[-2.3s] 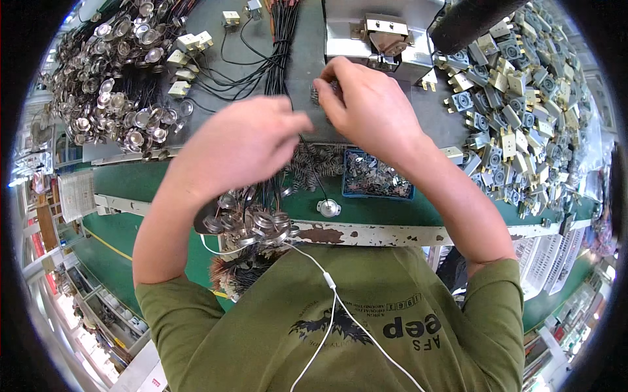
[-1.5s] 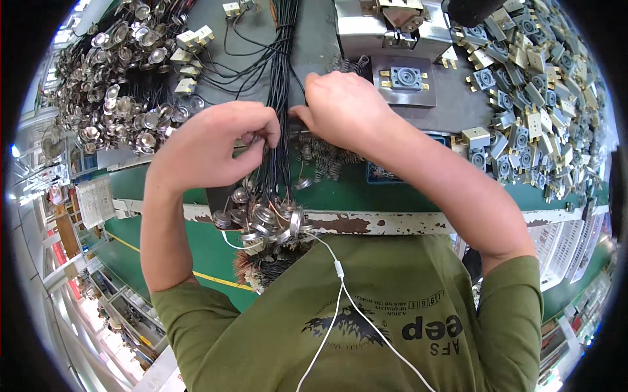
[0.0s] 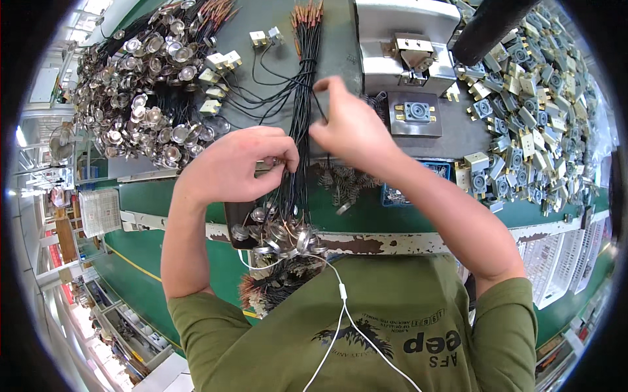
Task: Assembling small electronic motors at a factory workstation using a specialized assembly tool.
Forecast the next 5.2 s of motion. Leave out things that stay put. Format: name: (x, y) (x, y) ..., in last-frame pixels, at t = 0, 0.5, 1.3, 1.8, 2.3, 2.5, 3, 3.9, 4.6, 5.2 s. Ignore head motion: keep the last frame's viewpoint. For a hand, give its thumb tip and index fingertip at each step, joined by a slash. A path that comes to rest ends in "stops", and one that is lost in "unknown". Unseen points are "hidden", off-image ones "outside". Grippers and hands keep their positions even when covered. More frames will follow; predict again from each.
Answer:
metal disc with black sleeved tube: (343, 208) (390, 199) (429, 177) (429, 198) (457, 155) (449, 142) (440, 138) (438, 124) (417, 147) (417, 129)
left hand: (281, 172)/(286, 168) (332, 169)/(335, 161) (407, 117)/(407, 104) (406, 120)/(407, 111) (411, 157)/(419, 137) (402, 151)/(409, 137) (378, 131)/(397, 122) (378, 141)/(383, 136) (398, 156)/(381, 140) (405, 146)/(414, 119)
right hand: (323, 124)/(324, 86) (363, 152)/(348, 148) (414, 181)/(412, 156) (415, 215)/(407, 165) (449, 170)/(446, 131) (448, 150)/(434, 123) (443, 132)/(418, 122) (443, 111)/(426, 108) (421, 160)/(409, 130) (442, 137)/(440, 92)

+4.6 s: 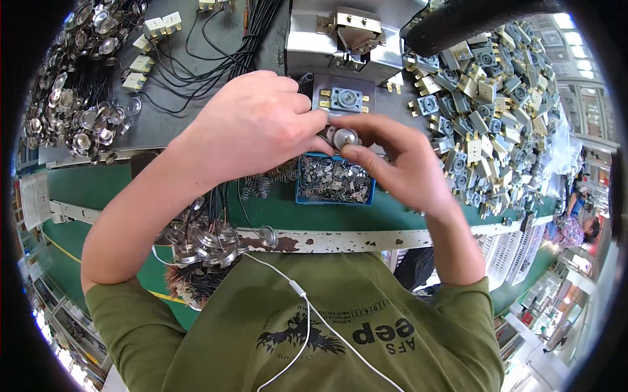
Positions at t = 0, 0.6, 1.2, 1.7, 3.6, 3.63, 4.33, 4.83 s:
black electric screwdriver: (463, 22) (463, 22) (449, 29) (511, 42) (494, 42) (493, 40) (463, 42) (421, 57)
metal disc with black sleeved tube: (343, 138) (346, 117) (342, 101) (344, 102) (345, 99) stops
left hand: (319, 146)/(300, 127) (328, 137)/(343, 106) (328, 114)/(337, 89) (331, 114)/(337, 91) (335, 112)/(340, 87) (335, 112)/(340, 87) (333, 111)/(341, 87) (328, 108)/(336, 82)
right hand: (346, 154)/(336, 118) (375, 128)/(382, 78) unknown

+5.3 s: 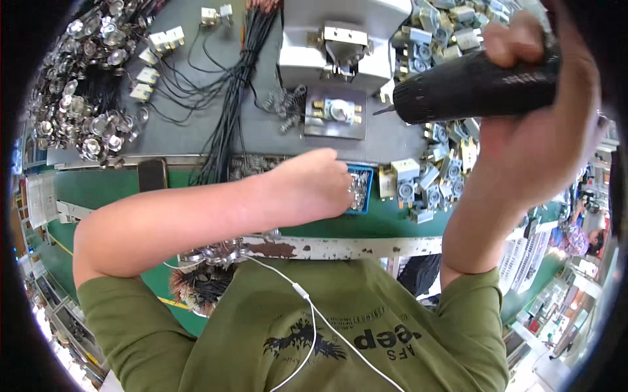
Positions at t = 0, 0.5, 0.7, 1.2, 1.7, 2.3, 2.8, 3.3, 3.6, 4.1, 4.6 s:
black electric screwdriver: (496, 84) (499, 1) outside outside outside (469, 45) (378, 17) (378, 24) (351, 7) (494, 26) (449, 24)
gray and cream switch housing: (339, 112) (339, 112) (339, 112) (339, 112) (339, 112) (339, 112) (339, 112) (339, 112) (340, 116) (341, 122) (190, 27)
metal disc with black sleeved tube: (339, 110) (339, 110) (339, 110) (339, 110) (339, 110) (335, 109) (338, 112) (342, 112) (341, 116) (338, 123) hidden
left hand: (326, 200)/(325, 199) (330, 199)/(340, 192) (331, 199)/(340, 192) (326, 183)/(335, 174) (318, 160)/(330, 152) (318, 125)/(315, 116) (314, 122)/(311, 111) (324, 121)/(315, 98) (327, 121)/(316, 103) (321, 139)/(337, 121) (257, 41)/(268, 29)
right hand: (506, 40)/(540, 34) outside outside outside outside outside outside (285, 13)/outside outside (458, 6)/outside (422, 116)/(423, 92)

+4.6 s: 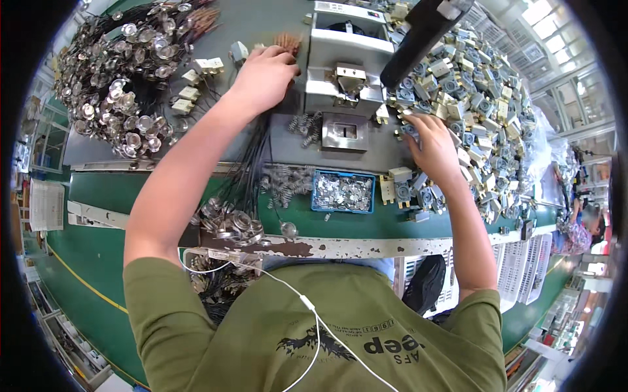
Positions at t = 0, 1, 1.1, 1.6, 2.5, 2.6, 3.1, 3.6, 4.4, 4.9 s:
gray and cream switch housing: hidden (388, 133) (388, 132) (347, 129) stops
metal disc with black sleeved tube: (289, 230) (289, 230) (289, 230) (289, 230) (289, 230) (289, 230) (384, 170) (367, 190) (384, 176) (377, 156)
left hand: (281, 79)/(289, 70) (276, 107)/(276, 95) (278, 108)/(279, 96) (272, 96)/(274, 87) (256, 117)/(260, 108) (258, 124)/(262, 115) (268, 148)/(274, 140) (337, 132)/(339, 124) (329, 166)/(338, 151) (325, 157)/(340, 148)
right hand: (408, 135)/(407, 116) (388, 144)/(395, 110) (387, 143)/(394, 106) (356, 145)/(348, 128) (355, 149)/(342, 133) (330, 188)/(316, 166) (358, 171)/(340, 146) (348, 184)/(343, 176) (357, 180)/(355, 156) (370, 167)/(365, 144)

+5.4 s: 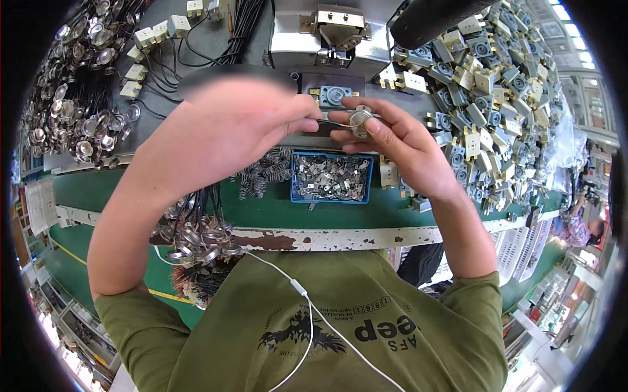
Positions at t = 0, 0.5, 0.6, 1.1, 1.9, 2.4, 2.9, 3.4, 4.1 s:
black electric screwdriver: (437, 18) (437, 18) (437, 18) (437, 18) (437, 18) (503, 39) outside outside outside
metal disc with black sleeved tube: (361, 122) (390, 107) (372, 112) (340, 142) (333, 100) (336, 100) stops
left hand: (296, 127)/(298, 118) (316, 134)/(324, 126) (299, 134)/(311, 124) (317, 151)/(302, 135) (322, 112)/(334, 89) (323, 111)/(332, 86) (321, 113)/(338, 89) (324, 115)/(342, 90) (323, 113)/(335, 90)
right hand: (367, 120)/(343, 102) (403, 109)/(386, 89) (381, 112)/(362, 100) (346, 149)/(336, 119) unknown

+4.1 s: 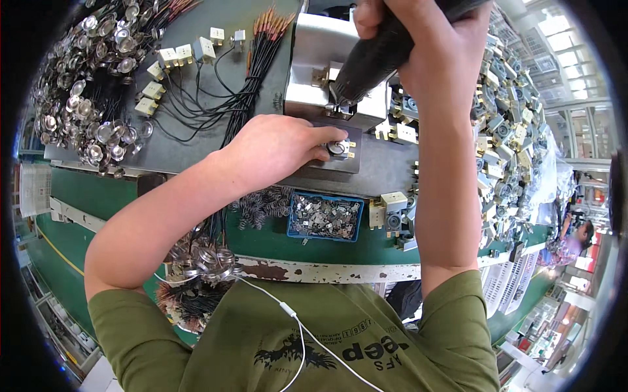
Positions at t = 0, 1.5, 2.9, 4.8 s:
black electric screwdriver: (397, 41) (451, 96) (475, 57) (402, 68)
left hand: (321, 156)/(333, 136) (323, 155)/(334, 134) (319, 217)/(327, 210) (317, 155)/(308, 135)
right hand: outside (370, 72)/(393, 60) (413, 2)/outside (304, 49)/(346, 11)

